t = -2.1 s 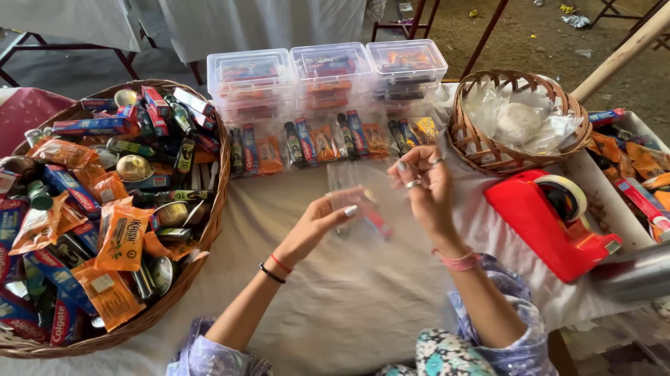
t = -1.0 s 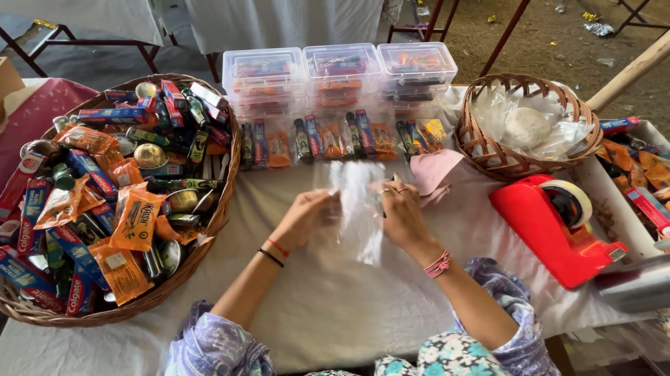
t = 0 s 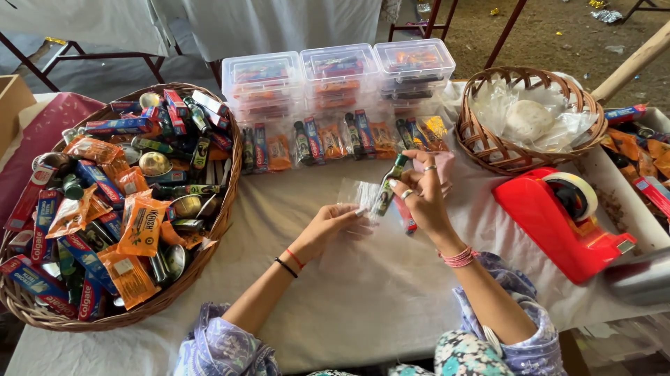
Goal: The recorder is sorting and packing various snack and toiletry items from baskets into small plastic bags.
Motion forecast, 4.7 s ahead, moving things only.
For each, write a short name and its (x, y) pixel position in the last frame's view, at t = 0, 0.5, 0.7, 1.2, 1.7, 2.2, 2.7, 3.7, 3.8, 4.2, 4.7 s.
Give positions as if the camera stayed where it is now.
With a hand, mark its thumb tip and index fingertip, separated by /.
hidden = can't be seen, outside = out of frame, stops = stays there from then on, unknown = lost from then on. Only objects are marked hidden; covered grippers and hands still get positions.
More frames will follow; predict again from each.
clear plastic bag: (372, 217) (372, 220) (375, 218) (377, 221) (356, 196) (382, 213) (377, 209) (382, 223) (382, 223) (377, 211) (380, 214)
small green oil bottle: (388, 187) (370, 198) (375, 192) (350, 228) (337, 209) (351, 231) stops
small Colgate toothpaste box: (404, 213) hidden hidden hidden (389, 192) (425, 171) (419, 158) (382, 202) (379, 206) (366, 222) (369, 225)
small round gold-lidded cup: hidden hidden hidden (396, 176) (404, 172) (404, 172) (404, 172) (404, 172) (404, 172) (404, 172) (409, 163)
left hand: (356, 212)/(367, 212) (365, 222)/(369, 211) (358, 219)/(371, 222) (358, 217)/(372, 215) (336, 193)/(351, 188) (359, 214)/(372, 216) (357, 208)/(372, 206) (369, 227)/(375, 222) (370, 227)/(372, 224) (364, 217)/(371, 213) (368, 220)/(373, 217)
right hand: (394, 185)/(405, 154) (372, 196)/(384, 174) (383, 184)/(395, 168) (384, 186)/(378, 189) (386, 201)/(396, 184) (428, 158)/(415, 161) (428, 170)/(428, 151) (393, 184)/(398, 171) (390, 186)/(391, 178) (427, 157)/(408, 156) (415, 166)/(423, 158)

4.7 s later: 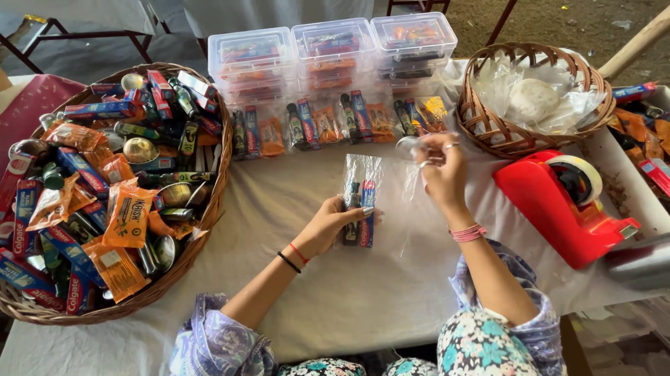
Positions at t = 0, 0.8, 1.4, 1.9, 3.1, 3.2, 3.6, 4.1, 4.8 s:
clear plastic bag: (379, 202) (372, 195) (357, 187) (358, 190) (361, 190) (361, 191) (359, 196) (363, 205) (408, 151)
small green oil bottle: (352, 216) (348, 209) (332, 198) (333, 200) (341, 201) (341, 202) (337, 200) (346, 211) (389, 154)
small Colgate toothpaste box: (367, 213) (363, 208) (348, 195) (348, 195) (356, 197) (356, 197) (352, 198) (359, 206) (407, 150)
small round gold-lidded cup: (408, 148) (386, 216) (370, 204) (369, 208) (378, 212) (377, 212) (373, 212) (382, 220) (428, 163)
left hand: (366, 208)/(371, 205) (360, 206)/(366, 192) (350, 192)/(349, 176) (330, 171)/(334, 158) (326, 170)/(328, 154) (325, 169)/(329, 149) (321, 168)/(324, 163) (323, 179)/(325, 169) (329, 176)/(328, 170)
right hand: (415, 152)/(423, 143) (407, 163)/(402, 142) (375, 192)/(373, 177) (385, 176)/(381, 170) (389, 174)/(384, 151) (389, 173)/(383, 153) (390, 171)/(388, 166) (390, 173)/(382, 166) (428, 132)/(429, 112)

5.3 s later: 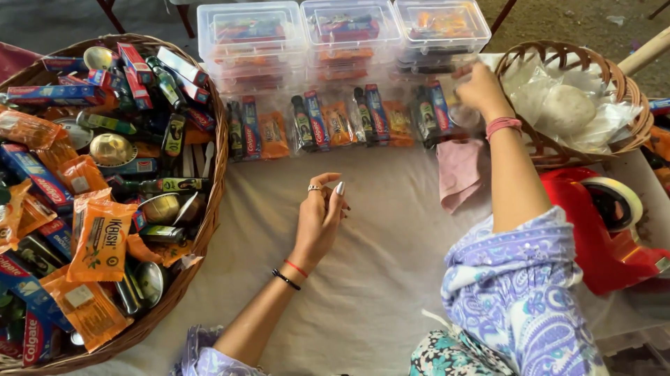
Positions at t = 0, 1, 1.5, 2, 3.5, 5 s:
pink cloth: (460, 172) (442, 174) (413, 194) (423, 190) (413, 193) (415, 192)
orange soap packet: (102, 240) (102, 240) (102, 240) (102, 240) (144, 205) (191, 168)
left hand: (342, 187)/(338, 178) (343, 187)/(338, 178) (375, 221)/(363, 217) (113, 194)/(55, 179) (171, 215)/(142, 182) (191, 178)/(186, 155)
right hand: (459, 85)/(454, 75) (452, 181)/(450, 166) (411, 191)/(408, 179) stops

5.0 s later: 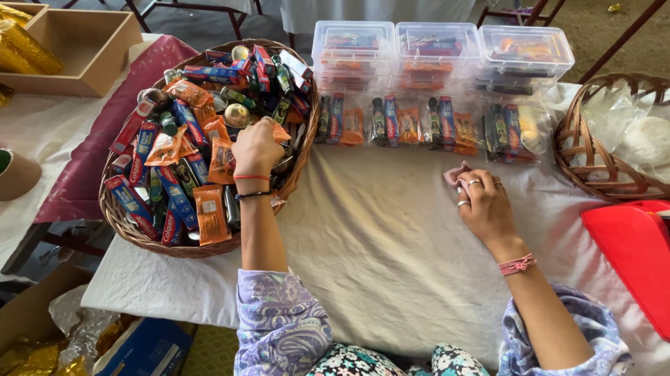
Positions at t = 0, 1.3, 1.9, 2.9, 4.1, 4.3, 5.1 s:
pink cloth: (456, 175) (453, 175) (428, 170) (425, 187) (427, 172) (437, 187) (432, 186)
orange soap packet: (276, 132) (355, 159) (419, 193) (423, 172) (414, 205) (427, 199) (437, 220)
left hand: (273, 146)/(273, 127) (365, 174)/(355, 163) (405, 162)/(430, 169) (377, 158)/(428, 169) (403, 176)/(431, 184) (429, 207)/(437, 188) (442, 217)/(437, 197)
right hand: (462, 193)/(462, 178) (459, 192)/(457, 176) (438, 192)/(429, 177) (402, 223)/(400, 193) (428, 190)/(431, 158) (443, 186)/(438, 177) (441, 188)/(438, 185)

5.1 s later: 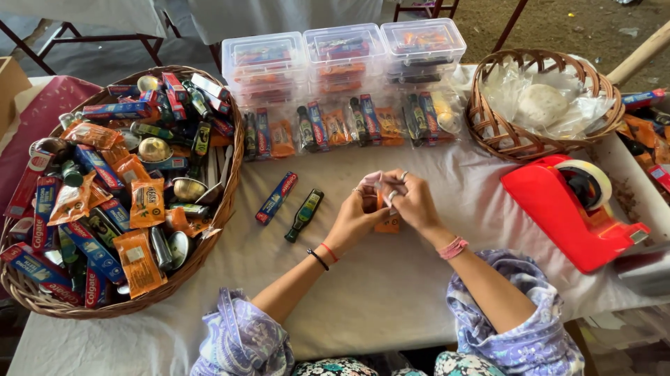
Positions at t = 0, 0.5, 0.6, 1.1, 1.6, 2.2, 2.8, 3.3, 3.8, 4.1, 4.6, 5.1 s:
pink cloth: (375, 183) (399, 176) (390, 173) (396, 181) (359, 181) (383, 166) (400, 165) (365, 167) (360, 171) (346, 179) (378, 188) (407, 177)
orange soap packet: (385, 214) (380, 199) (370, 192) (373, 192) (368, 193) (362, 195) (381, 175) (357, 205) (358, 215) (370, 185) (375, 218) (368, 206)
left hand: (389, 210)/(382, 192) (379, 201)/(367, 183) (370, 195)/(357, 179) (374, 196)/(373, 182) (329, 172)/(362, 175) (333, 173)/(366, 178) (342, 185)/(350, 170) (317, 172)/(366, 175) (322, 176)/(372, 185) (313, 174)/(362, 176) (375, 197)/(359, 174) (372, 195)/(369, 170)
right hand: (383, 183)/(379, 180) (422, 163)/(416, 175) (411, 167)/(396, 173) (395, 170)/(393, 179) (363, 213)/(349, 179) (380, 186)/(384, 161) (403, 182)/(406, 174) (373, 199)/(363, 169) (362, 201)/(361, 165) (352, 223)/(339, 191) (381, 190)/(380, 189) (427, 165)/(414, 177)

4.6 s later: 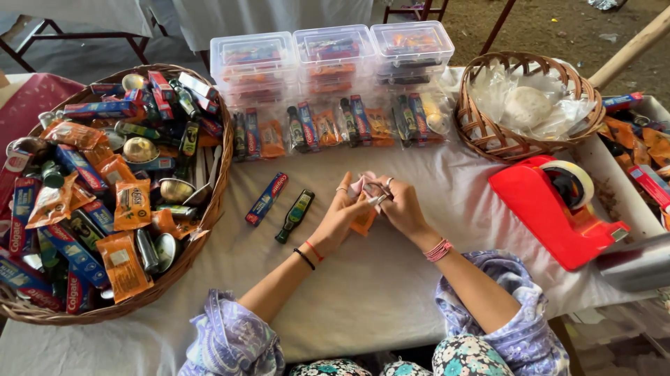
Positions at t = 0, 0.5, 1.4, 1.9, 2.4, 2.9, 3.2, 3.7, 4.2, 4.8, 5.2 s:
pink cloth: (366, 187) (395, 176) (415, 155) (396, 162) (355, 173) (359, 165) (369, 164) (395, 162) (356, 171) (355, 178) (370, 182)
orange soap packet: (363, 217) (357, 205) (395, 154) (401, 159) (409, 166) stops
small green oil bottle: (295, 215) (295, 215) (300, 216) (302, 216) (342, 204) (353, 198) (361, 195) (374, 189) (361, 191) (356, 181) (357, 179)
left hand: (363, 196)/(347, 174) (360, 195)/(357, 170) (333, 180)/(335, 170) (316, 200)/(301, 191) (345, 189)/(357, 187) (336, 187)/(346, 181) (352, 193)/(359, 181) (357, 193)/(370, 187) (349, 194)/(364, 209) (340, 184)/(362, 189) (361, 201)/(363, 215)
right hand: (369, 189)/(368, 188) (415, 164)/(402, 176) (414, 163)/(419, 159) (402, 167)/(404, 166) (366, 200)/(353, 172) (360, 203)/(347, 177) (371, 198)/(365, 164) (399, 165)/(397, 161) (360, 200)/(351, 178) (356, 203)/(354, 177) (374, 191)/(371, 167)

